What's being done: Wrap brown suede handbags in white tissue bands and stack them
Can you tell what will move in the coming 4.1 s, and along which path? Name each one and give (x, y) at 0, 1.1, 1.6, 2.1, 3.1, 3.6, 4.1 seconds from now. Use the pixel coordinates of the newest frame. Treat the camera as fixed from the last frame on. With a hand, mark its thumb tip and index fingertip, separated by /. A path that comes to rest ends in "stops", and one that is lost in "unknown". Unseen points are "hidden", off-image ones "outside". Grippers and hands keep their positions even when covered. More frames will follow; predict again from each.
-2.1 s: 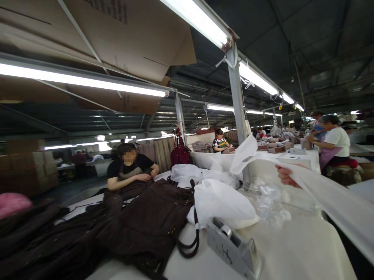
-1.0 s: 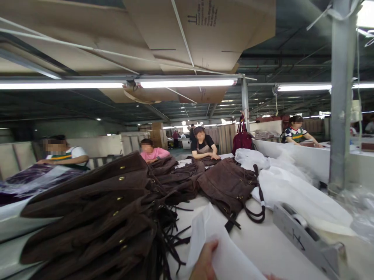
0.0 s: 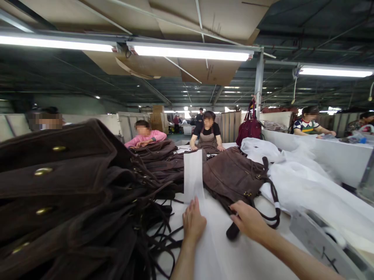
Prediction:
white tissue band: (207, 226) (189, 188) (198, 203) (210, 222) (221, 172) stops
brown suede handbag: (234, 177) (225, 226) (229, 217) (242, 200) (291, 187) (236, 164) (238, 235)
left hand: (196, 220)/(195, 199) (201, 216)/(200, 209) unknown
right hand: (232, 219)/(229, 212) (212, 190)/(216, 192) (182, 201)/(197, 184) (222, 170)/(217, 163) (280, 111)/(263, 103) (274, 172)/(232, 147) (269, 217)/(249, 203)

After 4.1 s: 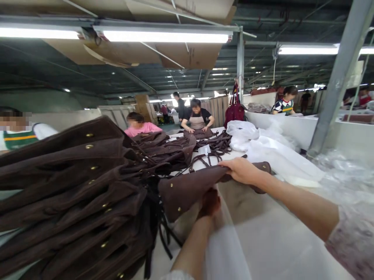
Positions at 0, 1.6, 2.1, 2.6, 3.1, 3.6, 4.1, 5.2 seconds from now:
brown suede handbag: (210, 183) (224, 207) (222, 212) (224, 208) (216, 192) (219, 194) (217, 193) (218, 189)
right hand: (230, 171)/(220, 165) (245, 241)/(225, 221) (240, 257)/(222, 240) (239, 259)/(226, 253) (218, 161)/(220, 162) (219, 166)/(221, 163) (218, 165)/(217, 164) (218, 152)/(217, 149)

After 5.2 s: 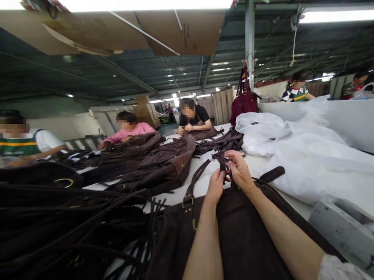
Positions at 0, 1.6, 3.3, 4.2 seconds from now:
white tissue band: (209, 159) hidden (217, 201) outside
brown suede handbag: (237, 237) (235, 240) (249, 259) (249, 259)
right hand: (230, 163)/(228, 157) (224, 186)/(220, 185) (224, 212)/(223, 215) outside

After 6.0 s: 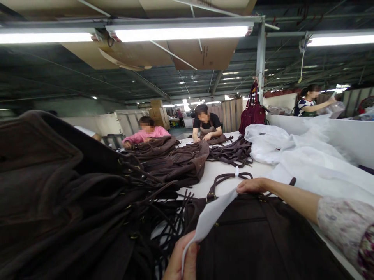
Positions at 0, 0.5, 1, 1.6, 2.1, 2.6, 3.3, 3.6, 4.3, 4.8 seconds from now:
white tissue band: (212, 213) (254, 239) (224, 222) (231, 224) (242, 246) (254, 271) (247, 208) stops
brown suede handbag: (254, 241) (254, 241) (260, 254) (259, 257) (258, 258) outside (258, 268) (256, 268) (259, 264) (257, 259)
right hand: (236, 193)/(242, 197) (251, 202)/(247, 198) (250, 201)/(249, 197) (246, 200)/(250, 201) (247, 196)/(250, 200) outside/(268, 269) outside outside outside outside/(280, 277)

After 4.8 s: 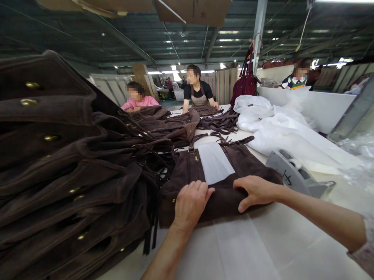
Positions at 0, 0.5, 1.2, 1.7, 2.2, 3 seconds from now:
brown suede handbag: (221, 181) (217, 180) (214, 178) (211, 179) (214, 181) (223, 184)
left hand: (211, 188)/(204, 193) (224, 185)/(218, 185) (220, 196)/(215, 185) (216, 196)/(218, 200) (208, 213)/(220, 201) (208, 219)/(215, 211)
right hand: (239, 208)/(234, 190) (230, 193)/(232, 181) (256, 184)/(248, 176) (260, 185)/(246, 181) (270, 196)/(246, 187) (223, 221)/(209, 203)

